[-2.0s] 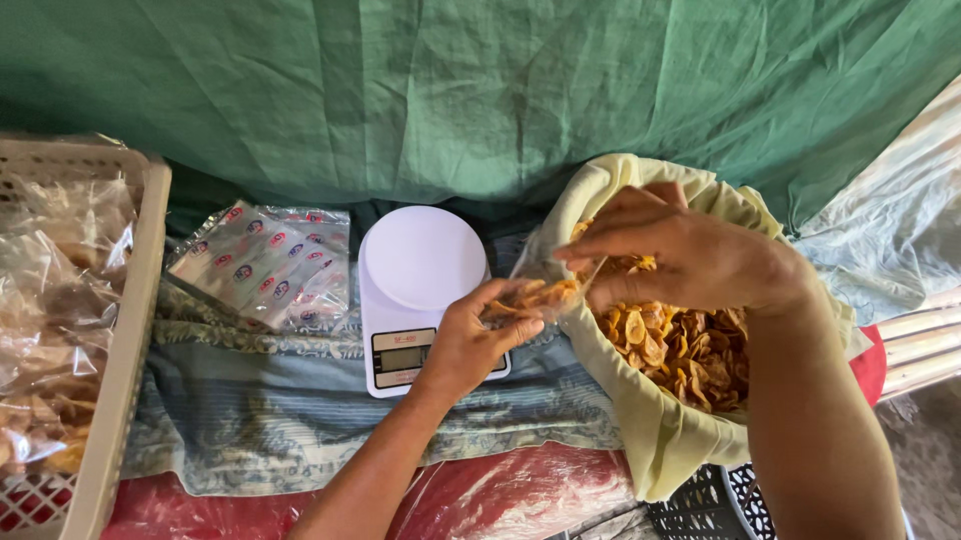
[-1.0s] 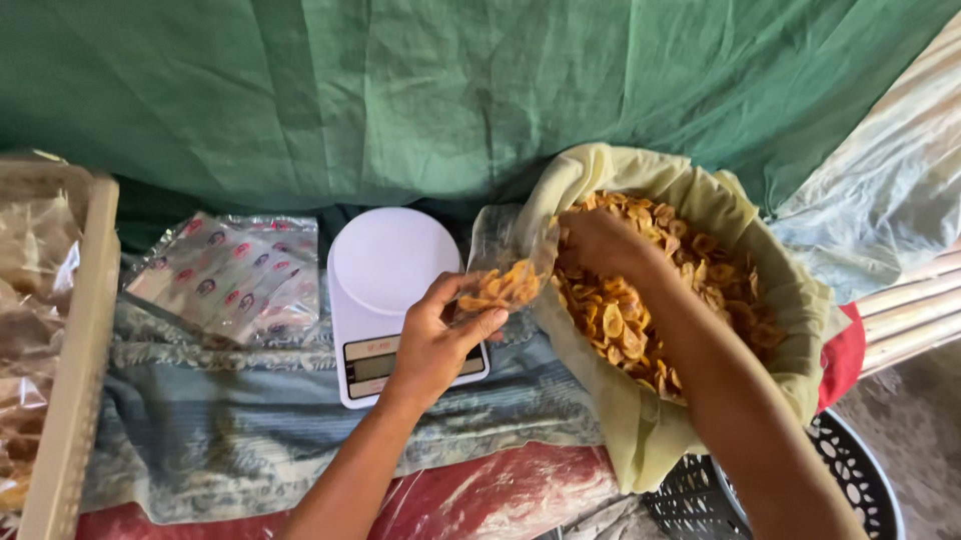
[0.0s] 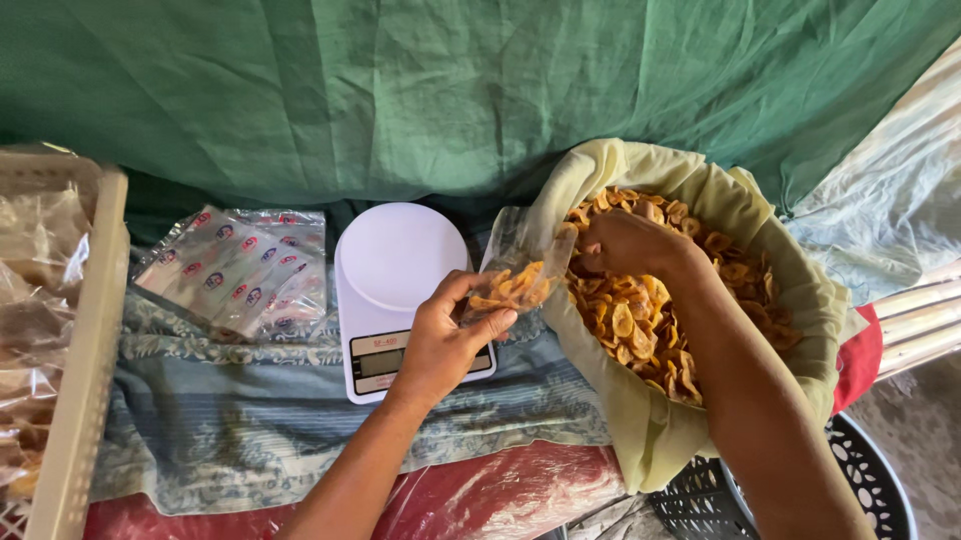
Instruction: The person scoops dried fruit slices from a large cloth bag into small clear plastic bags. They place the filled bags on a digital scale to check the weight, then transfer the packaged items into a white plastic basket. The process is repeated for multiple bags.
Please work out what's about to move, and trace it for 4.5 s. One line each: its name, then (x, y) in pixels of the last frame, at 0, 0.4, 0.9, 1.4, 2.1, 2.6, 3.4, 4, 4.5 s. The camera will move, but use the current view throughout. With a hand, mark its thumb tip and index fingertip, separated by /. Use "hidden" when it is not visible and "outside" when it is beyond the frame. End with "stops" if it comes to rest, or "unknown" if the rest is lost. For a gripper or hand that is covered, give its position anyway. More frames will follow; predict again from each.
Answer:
clear plastic bag of dried fruit slices: (515, 279) (514, 281) (515, 279) (511, 280) (498, 267) (442, 222) (410, 252) stops
left hand: (513, 312)/(504, 285) (511, 312)/(503, 285) (513, 311)/(503, 286) (511, 315)/(498, 286) (493, 299)/(489, 266) (354, 267)/(304, 212) (338, 273)/(330, 246) (349, 277)/(348, 255) (356, 279)/(356, 258)
right hand: (594, 264)/(601, 258) (596, 245)/(597, 244) (577, 265)/(575, 256) (619, 206)/(613, 190) (548, 252)/(536, 231) (474, 194)/(475, 181) (466, 287)/(432, 271) (500, 255)/(506, 239) (525, 234)/(517, 215)

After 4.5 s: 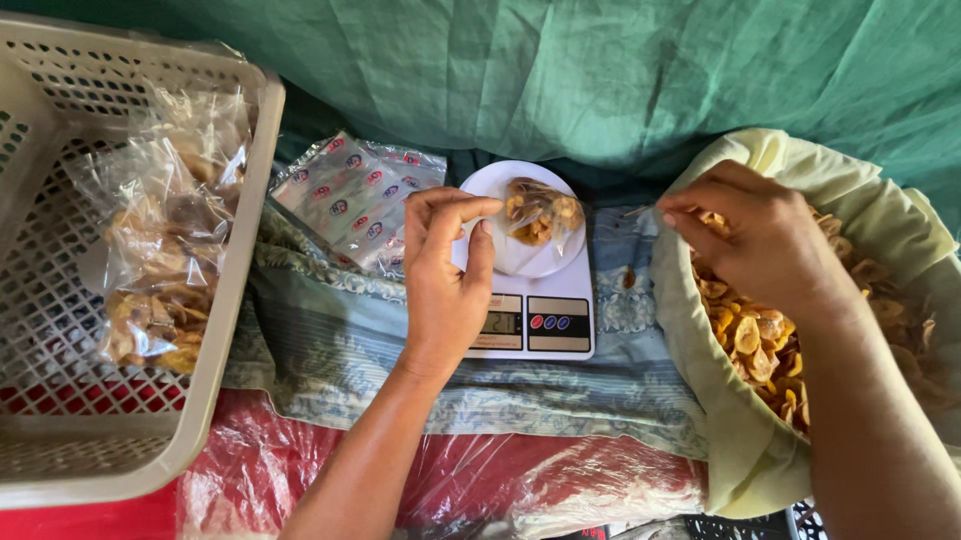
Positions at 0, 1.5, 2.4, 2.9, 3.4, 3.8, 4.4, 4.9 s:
left hand: (487, 229)/(495, 208) (506, 236)/(514, 219) (489, 233)/(490, 195) (486, 231)/(489, 200) (494, 230)/(499, 205) (497, 231)/(503, 208) stops
right hand: (672, 220)/(669, 198) (697, 249)/(703, 232) (554, 281)/(557, 266) (686, 229)/(680, 208) (744, 280)/(755, 251) (739, 282)/(761, 271) (771, 263)/(769, 269) (727, 268)/(736, 262)

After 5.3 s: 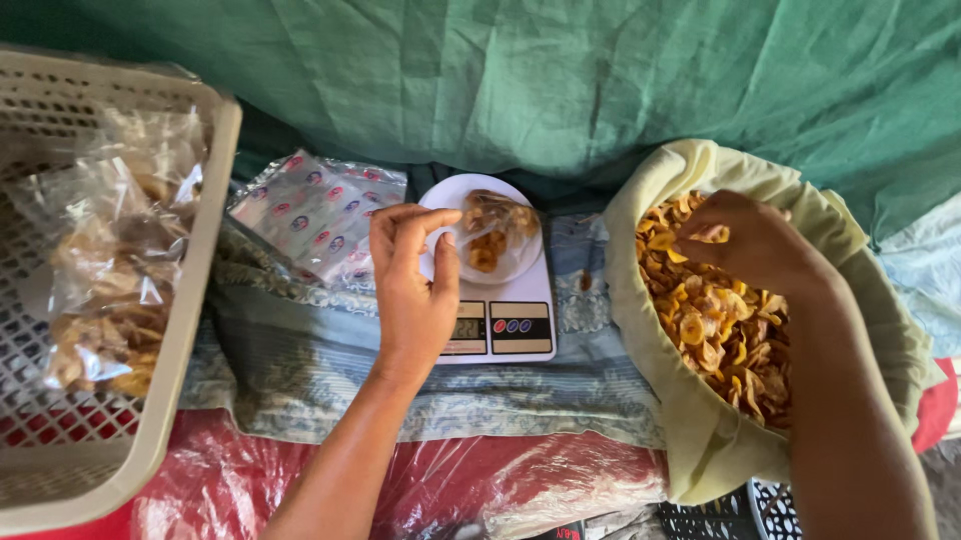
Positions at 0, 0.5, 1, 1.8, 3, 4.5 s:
right hand: (677, 251)/(679, 233) (501, 279)/(510, 272) (578, 215)/(565, 204) (677, 212)/(673, 199) (687, 264)/(684, 252) (688, 262)/(688, 242)

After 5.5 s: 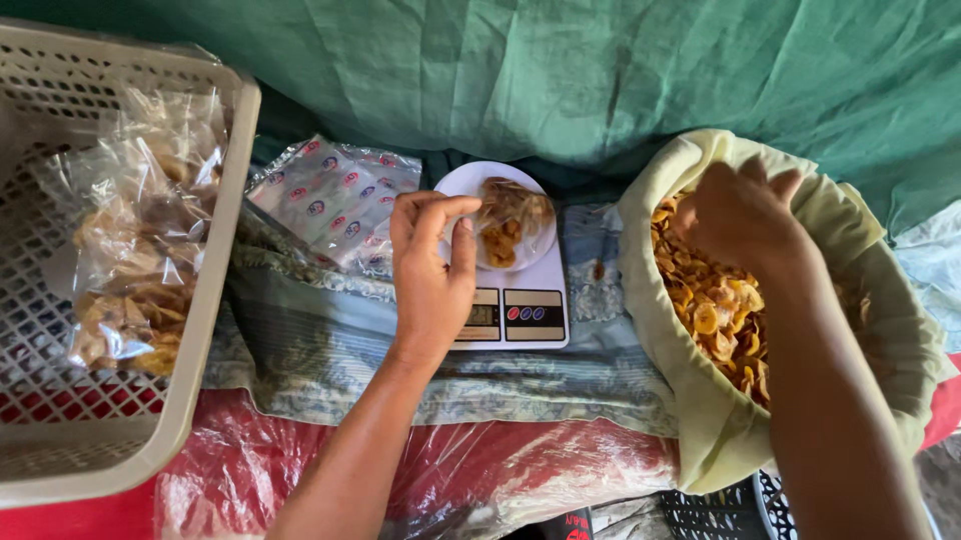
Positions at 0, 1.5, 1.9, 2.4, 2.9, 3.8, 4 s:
left hand: (464, 225)/(471, 207) (464, 228)/(470, 206) (469, 224)/(473, 206) (470, 225)/(474, 207) (465, 228)/(471, 207) (477, 274)/(491, 250) (479, 251)/(498, 224)
right hand: (675, 236)/(676, 225) (590, 278)/(591, 254) (512, 241)/(514, 222) (504, 241)/(509, 229) (573, 218)/(584, 216) (565, 261)/(530, 251) (578, 224)/(559, 218)

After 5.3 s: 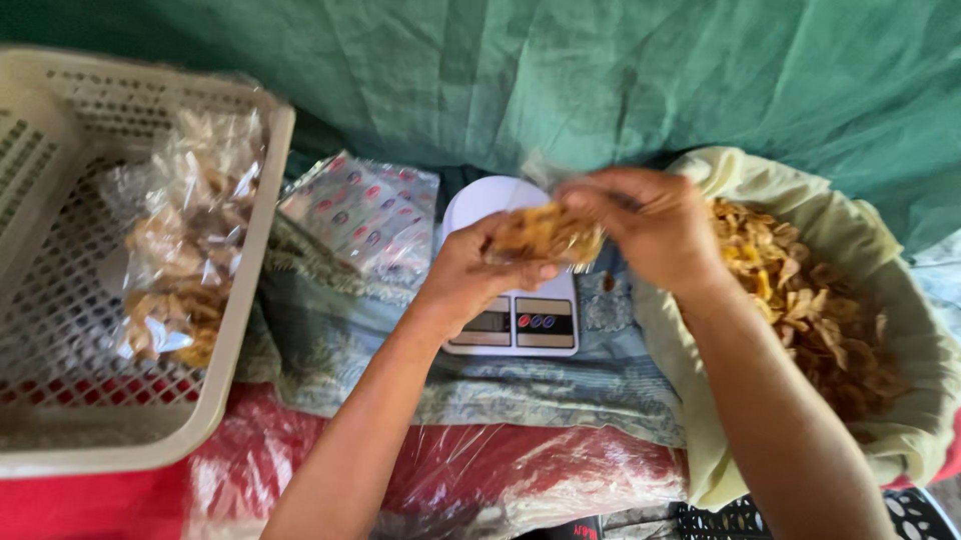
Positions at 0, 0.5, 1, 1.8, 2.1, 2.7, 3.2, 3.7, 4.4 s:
clear plastic bag of dried fruit slices: (544, 231) (535, 232) (439, 153) (105, 378) (130, 233) (156, 285) stops
left hand: (549, 267)/(545, 230) (531, 245)/(535, 223) (501, 245)/(471, 210) (458, 236)/(447, 212) (460, 234)/(450, 210) (422, 236)/(414, 204) (369, 229)/(367, 222) (400, 272)/(366, 192) (479, 237)/(480, 222)
right hand: (567, 210)/(560, 188) (553, 199)/(545, 173) (452, 141)/(453, 127) (105, 368)/(106, 344) (134, 294)/(136, 255) (179, 288)/(171, 175) (425, 249)/(398, 238) (392, 242)/(383, 224) (525, 169)/(524, 177)

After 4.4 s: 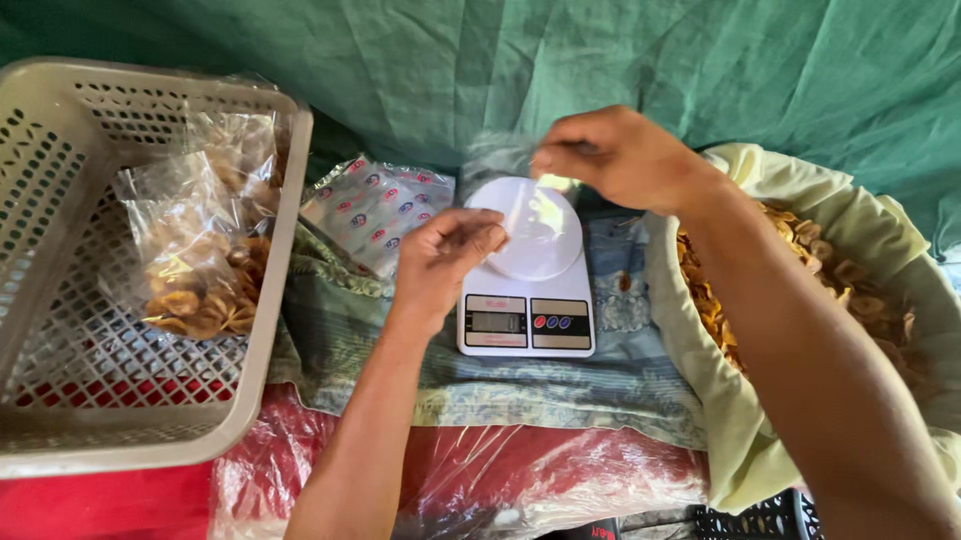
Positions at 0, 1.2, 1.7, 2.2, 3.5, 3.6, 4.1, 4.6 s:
empty clear plastic bag: (518, 198) (575, 261) (582, 267) (564, 251) (604, 243) stops
left hand: (496, 234)/(497, 219) (578, 224)/(554, 232) (588, 225)/(570, 236) (573, 254)/(543, 232) (594, 278)/(582, 260) (595, 278)/(590, 263) (577, 291)/(594, 274) (583, 292)/(607, 277)
right hand: (542, 166)/(541, 173) (576, 216)/(580, 228) (581, 208)/(596, 225) (582, 248)/(587, 242) (607, 218)/(607, 221) (611, 212)/(614, 217) (614, 214)/(619, 210) (627, 288)/(607, 267)

